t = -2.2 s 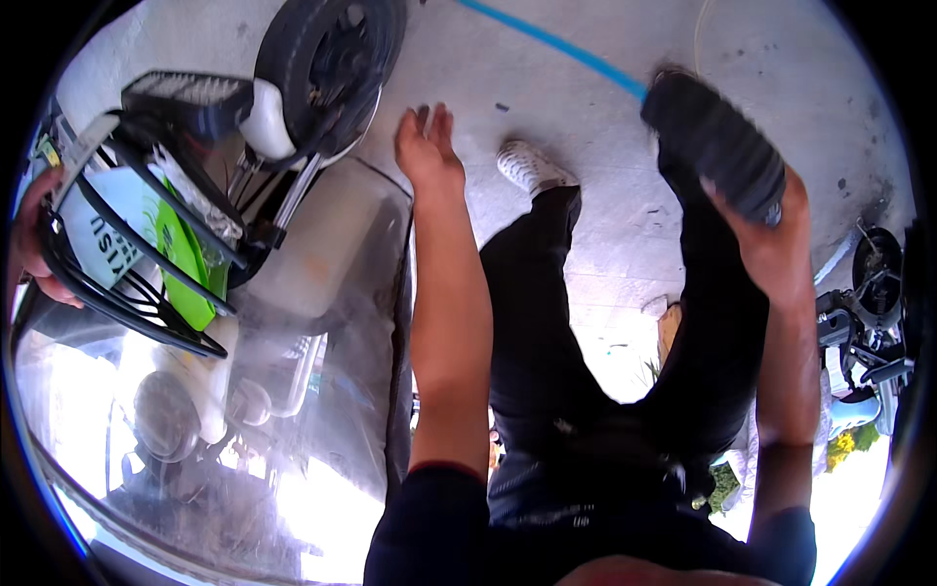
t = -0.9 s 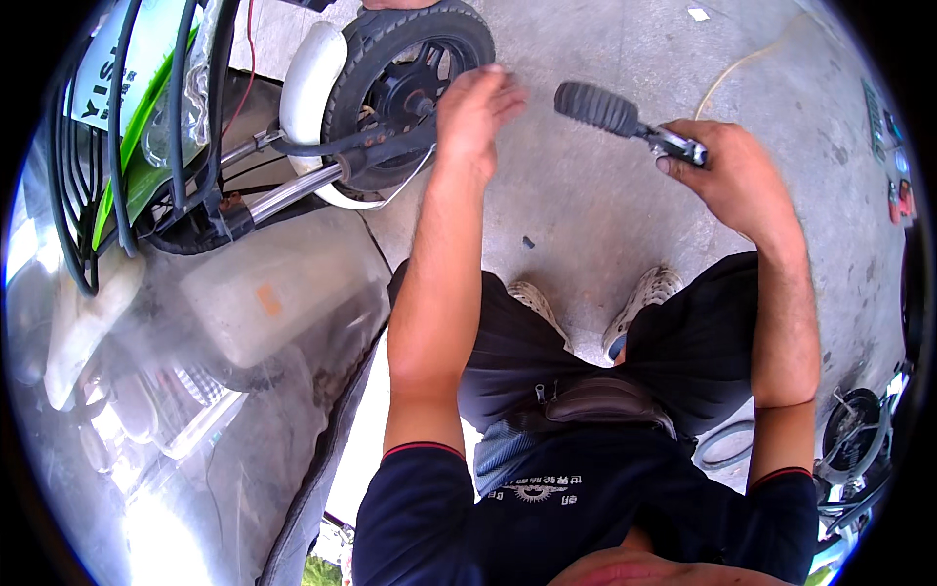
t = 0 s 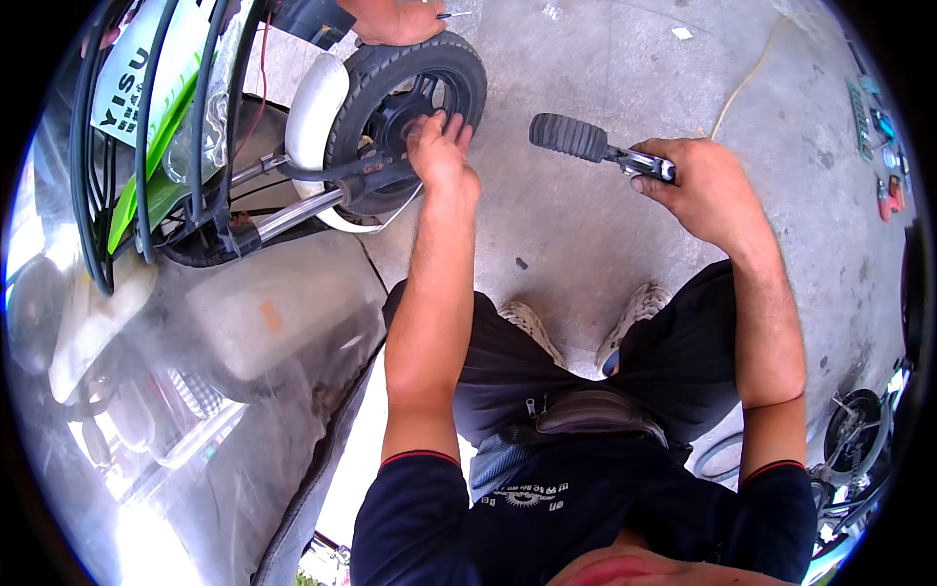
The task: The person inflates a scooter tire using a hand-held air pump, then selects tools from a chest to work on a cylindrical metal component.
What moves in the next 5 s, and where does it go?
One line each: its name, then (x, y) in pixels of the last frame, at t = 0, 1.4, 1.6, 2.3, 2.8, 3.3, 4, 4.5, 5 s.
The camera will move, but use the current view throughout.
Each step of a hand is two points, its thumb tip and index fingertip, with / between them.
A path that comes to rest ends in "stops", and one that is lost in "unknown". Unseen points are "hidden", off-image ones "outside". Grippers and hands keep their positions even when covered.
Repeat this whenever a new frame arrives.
tire inflator with round gauge and blue hose: (609, 152) (613, 148) (611, 151) (604, 145) (610, 136) (630, 127) (600, 161) (586, 183) (629, 151)
left hand: (439, 115)/(425, 114) (327, 109)/(374, 100) (334, 99)/(379, 98) (418, 68)/(438, 68) (367, 137)/(389, 116) (367, 134)/(371, 121) (365, 116)/(389, 94) (371, 75)/(395, 63) (373, 74)/(394, 64)
right hand: (643, 178)/(642, 160) (642, 182)/(640, 155) (639, 183)/(636, 154) (628, 180)/(630, 156) (635, 170)/(635, 150) (656, 162)/(656, 143) (624, 198)/(627, 176) (604, 225)/(613, 198) (620, 206)/(625, 180)

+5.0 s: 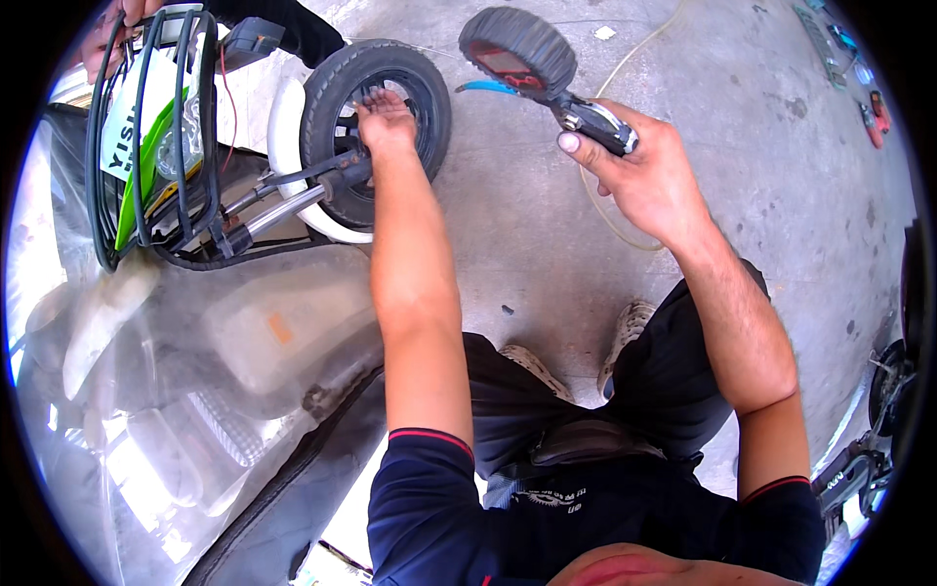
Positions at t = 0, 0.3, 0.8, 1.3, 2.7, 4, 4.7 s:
tire inflator with round gauge and blue hose: (556, 97) (548, 106) (545, 131) (527, 134) (535, 114) (548, 112) (532, 118)
left hand: (358, 111)/(374, 98) (389, 115)/(430, 100) (367, 144)/(384, 120) (367, 130)/(376, 123) (366, 124)/(368, 116) (368, 120)/(363, 113) (365, 120)/(360, 114)
right hand: (559, 145)/(567, 129) (555, 148)/(558, 135) (574, 164)/(583, 157) (557, 168)/(563, 156) (553, 133)/(559, 143) (557, 130)/(556, 144) (543, 147)/(573, 155)

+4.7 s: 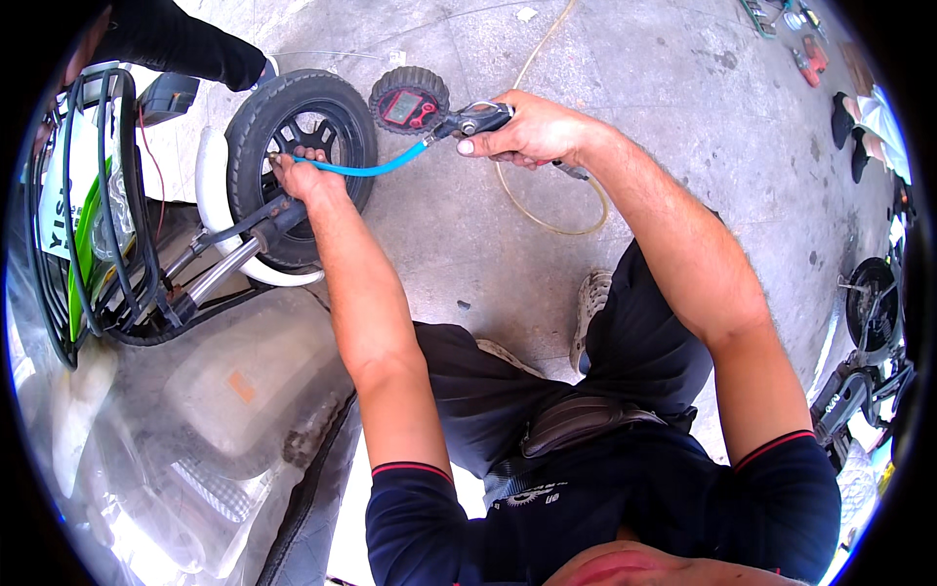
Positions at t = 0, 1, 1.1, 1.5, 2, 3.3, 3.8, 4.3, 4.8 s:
tire inflator with round gauge and blue hose: (444, 125) (450, 115) (449, 115) (449, 114) (454, 109) (449, 110) (458, 109) stops
right hand: (459, 152)/(492, 154) (467, 141)/(499, 145) (468, 139)/(496, 145) (466, 140)/(500, 146) (465, 138)/(476, 138) (466, 142)/(495, 140) (471, 138)/(498, 137) (470, 140)/(488, 137) (471, 140)/(483, 135)

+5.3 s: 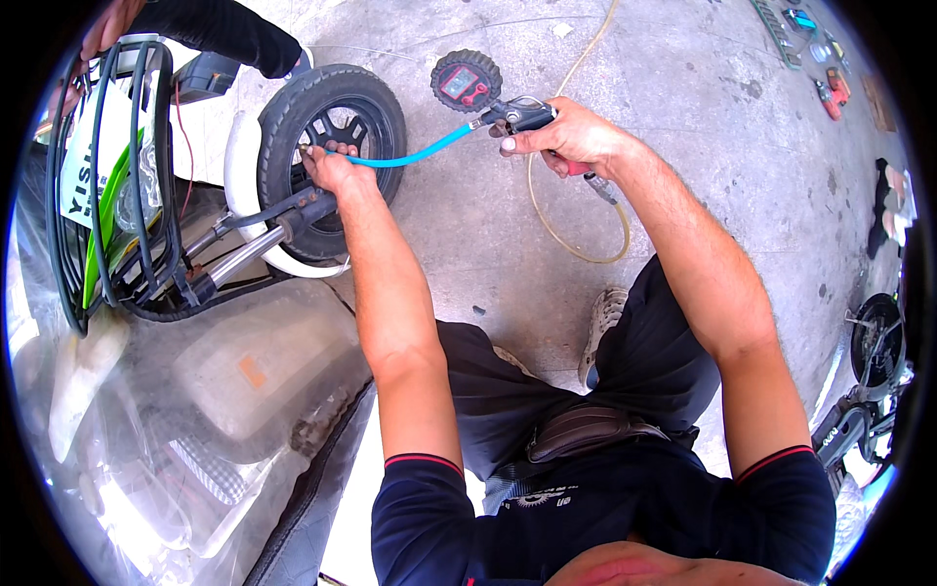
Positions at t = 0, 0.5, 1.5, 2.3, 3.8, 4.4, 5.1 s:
tire inflator with round gauge and blue hose: (493, 113) (493, 112) (495, 113) (549, 19) (484, 42) stops
left hand: (312, 148)/(303, 146) (311, 149)/(305, 145) (314, 148)/(308, 142) (355, 160)/(366, 148) (307, 169)/(314, 160) (309, 163)/(318, 155) (330, 151)/(313, 160)
right hand: (504, 148)/(510, 143) (498, 132)/(508, 144) (507, 143)/(522, 142) (552, 53)/(563, 57) (504, 67)/(513, 69) (498, 64)/(509, 67) (493, 63)/(503, 64)

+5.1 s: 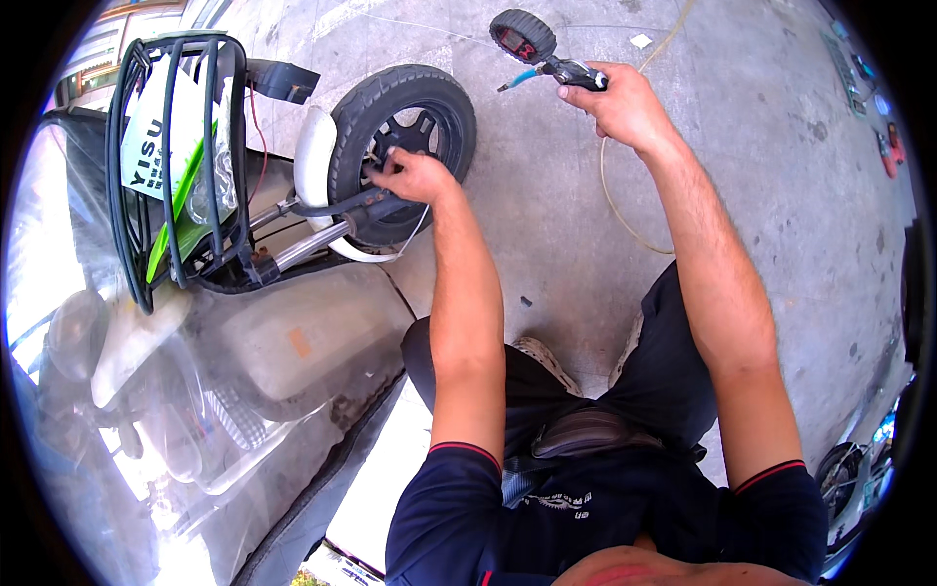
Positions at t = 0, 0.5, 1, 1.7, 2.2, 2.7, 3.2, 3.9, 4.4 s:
tire inflator with round gauge and blue hose: (548, 64) (551, 99) hidden outside (256, 523) (248, 509) (276, 516) (324, 460) (323, 449)
left hand: (394, 149)/(377, 153) (457, 176)/(465, 186) (385, 523)/(394, 527) (327, 550)/(329, 544) (264, 530)/(265, 523) (322, 530)/(327, 530) (287, 465)/(293, 462) (312, 430)/(312, 429) (308, 427)/(299, 428)
right hand: (560, 93)/(570, 92) (556, 146)/(565, 144) unknown

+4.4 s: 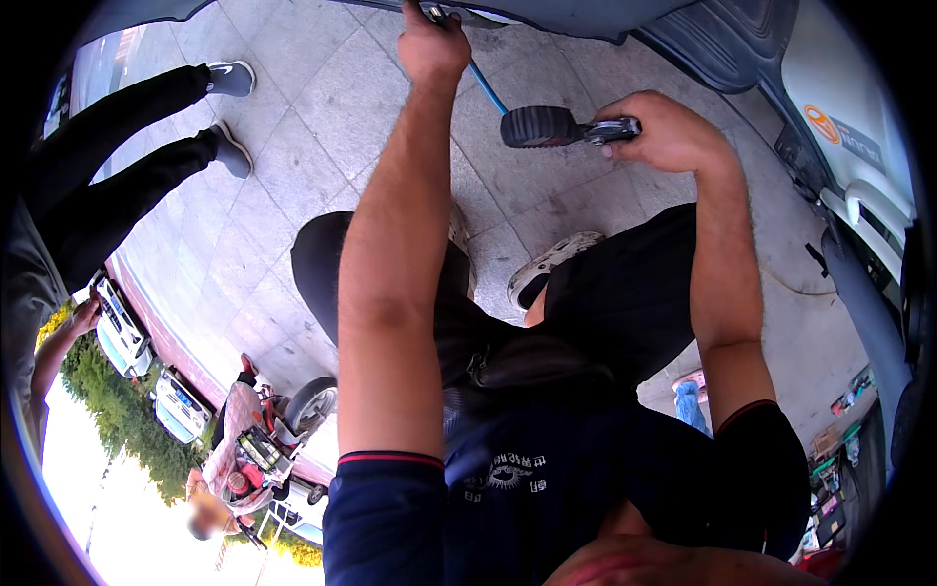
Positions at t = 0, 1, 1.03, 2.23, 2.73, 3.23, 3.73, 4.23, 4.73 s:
tire inflator with round gauge and blue hose: (575, 129) (617, 122) (618, 120) (604, 90) (604, 82) (605, 75) stops
left hand: (453, 15)/outside (476, 16)/outside (476, 16)/outside (466, 12)/(433, 0) (462, 10)/outside (457, 8)/outside (465, 11)/outside (465, 11)/outside unknown
right hand: (611, 154)/(604, 134) (640, 149)/(639, 133) (641, 149)/(640, 133) (621, 116)/(622, 117) (619, 108)/(627, 105) (621, 99)/(628, 98) stops

